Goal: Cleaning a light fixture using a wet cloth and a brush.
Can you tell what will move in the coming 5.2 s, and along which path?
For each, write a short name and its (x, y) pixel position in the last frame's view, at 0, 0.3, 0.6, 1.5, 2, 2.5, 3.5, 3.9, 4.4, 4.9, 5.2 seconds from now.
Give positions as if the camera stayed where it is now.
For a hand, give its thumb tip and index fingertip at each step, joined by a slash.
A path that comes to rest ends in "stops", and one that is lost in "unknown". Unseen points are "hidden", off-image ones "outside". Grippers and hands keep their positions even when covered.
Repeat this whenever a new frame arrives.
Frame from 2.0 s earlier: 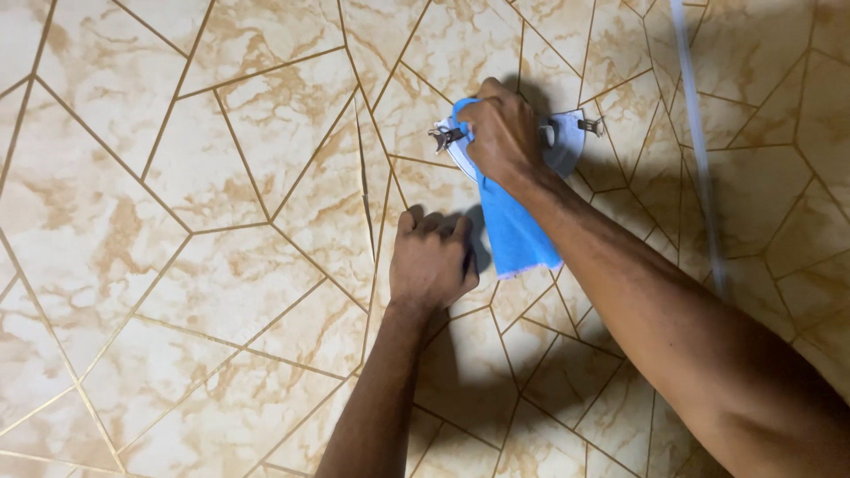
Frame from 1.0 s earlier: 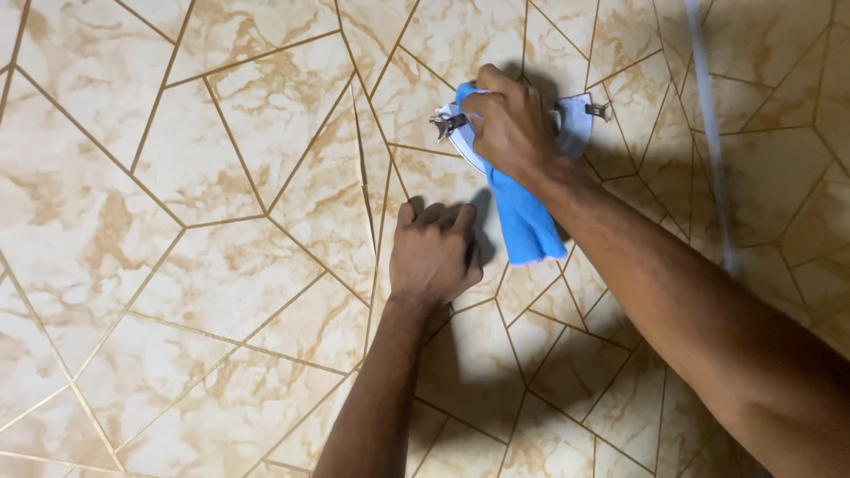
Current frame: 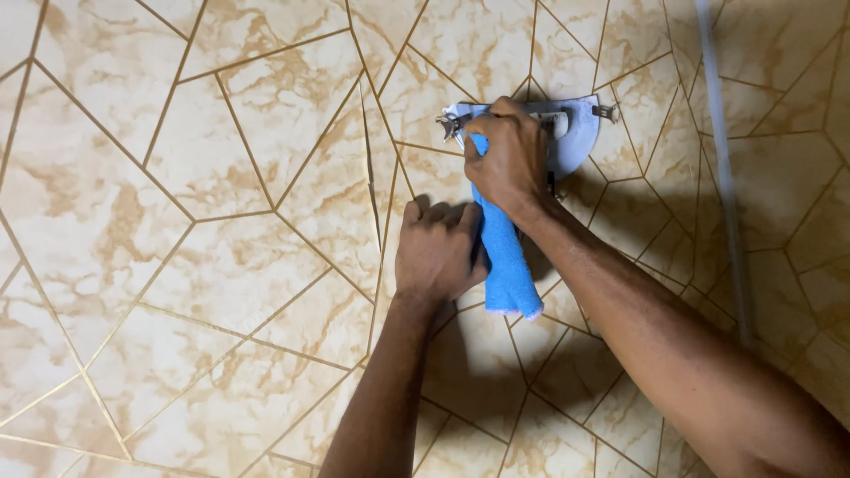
blue cleaning cloth: (502, 246) (501, 247) (507, 244) (512, 214) (503, 211) (502, 247) (541, 262) (607, 344) outside outside hidden
left hand: (478, 250)/(468, 223) (478, 247)/(470, 220) (480, 243)/(473, 214) (479, 256)/(468, 210) (481, 250)/(468, 207) (480, 246)/(469, 226) (495, 238)/(480, 208) (503, 239)/(490, 215) (651, 343)/(627, 316) outside unknown
right hand: (473, 142)/(472, 135) (476, 137)/(476, 128) (488, 146)/(486, 129) (475, 116)/(467, 107) (482, 118)/(478, 112) (475, 146)/(472, 137) (531, 145)/(525, 141) (632, 215)/(613, 203) outside/(828, 314) outside unknown

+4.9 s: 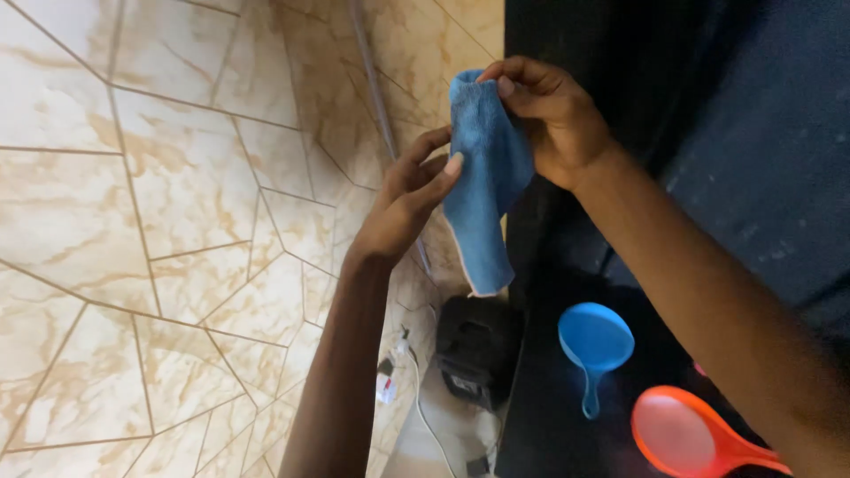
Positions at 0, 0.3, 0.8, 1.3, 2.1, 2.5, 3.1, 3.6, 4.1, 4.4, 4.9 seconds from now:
blue cleaning cloth: (483, 177) (593, 153) (757, 248) (778, 330) (687, 441) (706, 439) (706, 432) (703, 426) (703, 433) (712, 435) (713, 440)
left hand: (457, 161)/(467, 129) (560, 97)/(585, 97) (738, 158)/(764, 162) outside/(794, 348) (738, 440)/(687, 412) (735, 430)/(682, 396) (725, 423)/(710, 414) (715, 402)/(721, 416) (720, 402)/(725, 414) (726, 412)/(731, 425) (732, 408)/(736, 419)
right hand: (504, 84)/(489, 81) (664, 23)/(645, 16) outside outside (669, 396)/(690, 370) (663, 390)/(673, 362) (663, 386)/(675, 371) (651, 362)/(662, 369) (669, 389)/(668, 367) (658, 370)/(661, 372) (670, 390)/(665, 378)

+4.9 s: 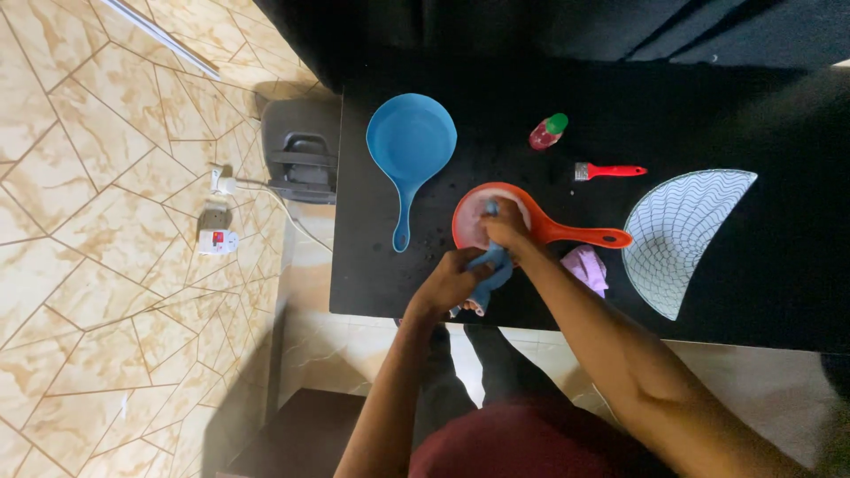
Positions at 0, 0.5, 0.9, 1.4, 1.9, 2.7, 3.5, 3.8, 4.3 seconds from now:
left hand: (490, 267)/(496, 268) (490, 268)/(495, 268) (488, 274)/(492, 272) (482, 273)/(484, 262) (482, 272)/(485, 263) (479, 271)/(482, 257) (489, 269)/(500, 257) (491, 253)/(500, 235) (492, 257)/(503, 243)
right hand: (485, 217)/(485, 206) (481, 226)/(477, 207) (484, 219)/(483, 201) (481, 203)/(482, 195) (481, 200)/(482, 189) (572, 258)/(569, 245) (591, 265)/(585, 251) (525, 212)/(521, 200) (509, 206)/(505, 194)

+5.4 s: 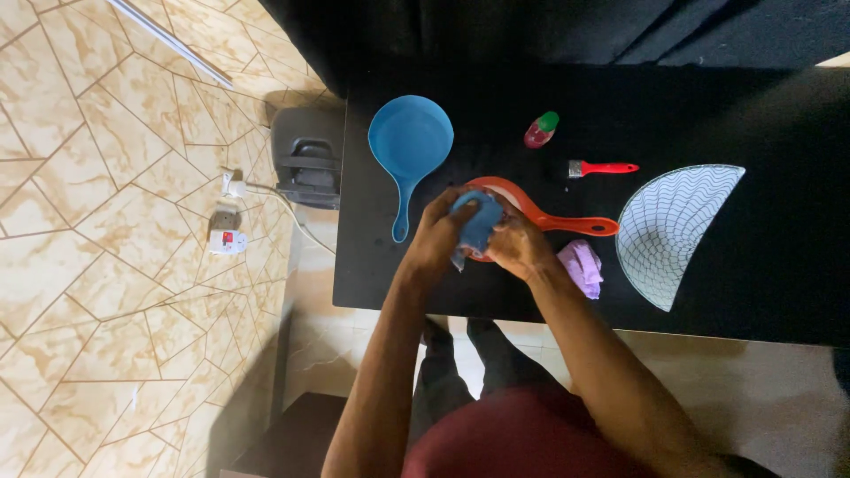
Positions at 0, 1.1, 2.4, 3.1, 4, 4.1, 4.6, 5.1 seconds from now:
blue cleaning cloth: (477, 219) (474, 197) (422, 212) (174, 272) (115, 164) (104, 142) outside outside
left hand: (471, 202)/(480, 194) (473, 184)/(471, 175) (406, 259)/(401, 190) (192, 336)/(184, 293) (169, 248)/(99, 202) (141, 237)/(49, 197) outside outside
right hand: (501, 219)/(483, 190) (455, 210)/(458, 211) (477, 174)/(475, 146) (144, 178)/(160, 181) (57, 100)/(37, 83) (29, 82)/(11, 63) outside outside

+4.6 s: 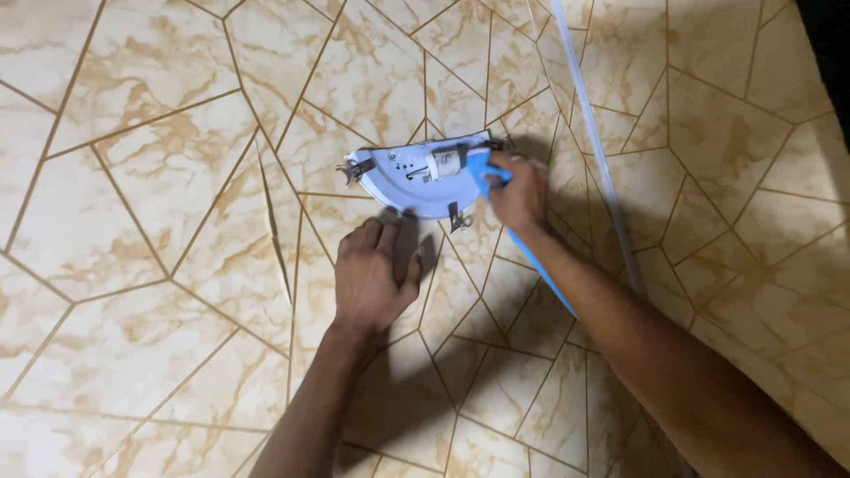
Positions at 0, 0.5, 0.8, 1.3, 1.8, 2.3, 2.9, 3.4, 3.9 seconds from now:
blue cleaning cloth: (518, 243) (521, 267) (519, 244) (517, 250) (525, 196) (532, 205) (524, 252) (520, 239) (527, 252)
left hand: (419, 258)/(398, 226) (427, 267)/(406, 220) (432, 277)/(409, 230) (433, 276)/(412, 237) (436, 274)/(414, 237) stops
right hand: (491, 174)/(489, 161) (484, 184)/(466, 169) (483, 157)/(466, 143) (491, 171)/(476, 149) (508, 129)/(510, 119) (489, 134)/(473, 121) (498, 181)/(485, 160) (510, 177)/(482, 145) (511, 185)/(482, 155)

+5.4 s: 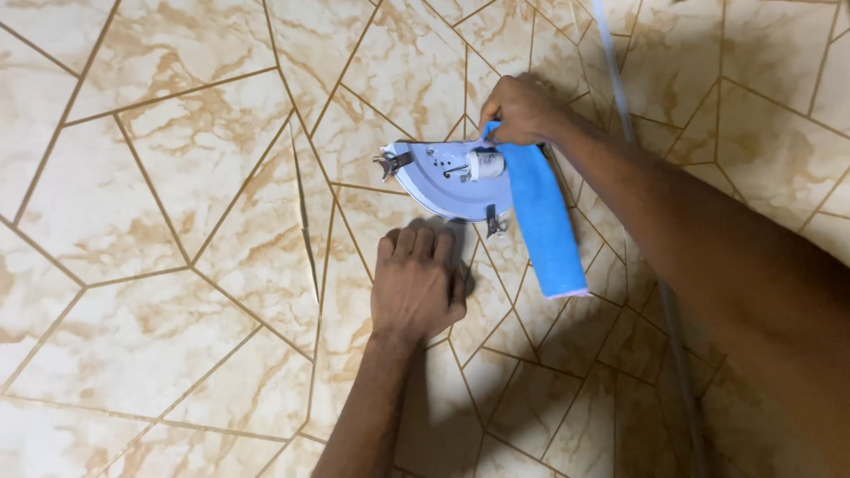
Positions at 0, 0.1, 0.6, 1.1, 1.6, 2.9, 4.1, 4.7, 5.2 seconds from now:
blue cleaning cloth: (539, 206) (539, 206) (544, 200) (531, 247) (542, 270) (525, 252) (546, 230) (524, 253) (526, 255)
left hand: (456, 278)/(439, 239) (461, 271)/(442, 242) (460, 270)/(441, 236) (489, 182)/(465, 139) (482, 180)/(474, 143) (486, 184)/(468, 153) (490, 177)/(475, 140) (487, 171)/(472, 147) (490, 169)/(469, 149)
right hand: (486, 146)/(478, 134) (482, 143)/(470, 130) (512, 118)/(501, 102) (510, 154)/(480, 143) (513, 175)/(486, 160) (498, 158)/(481, 141) (523, 131)/(520, 116) (510, 174)/(496, 146) (512, 165)/(487, 152)

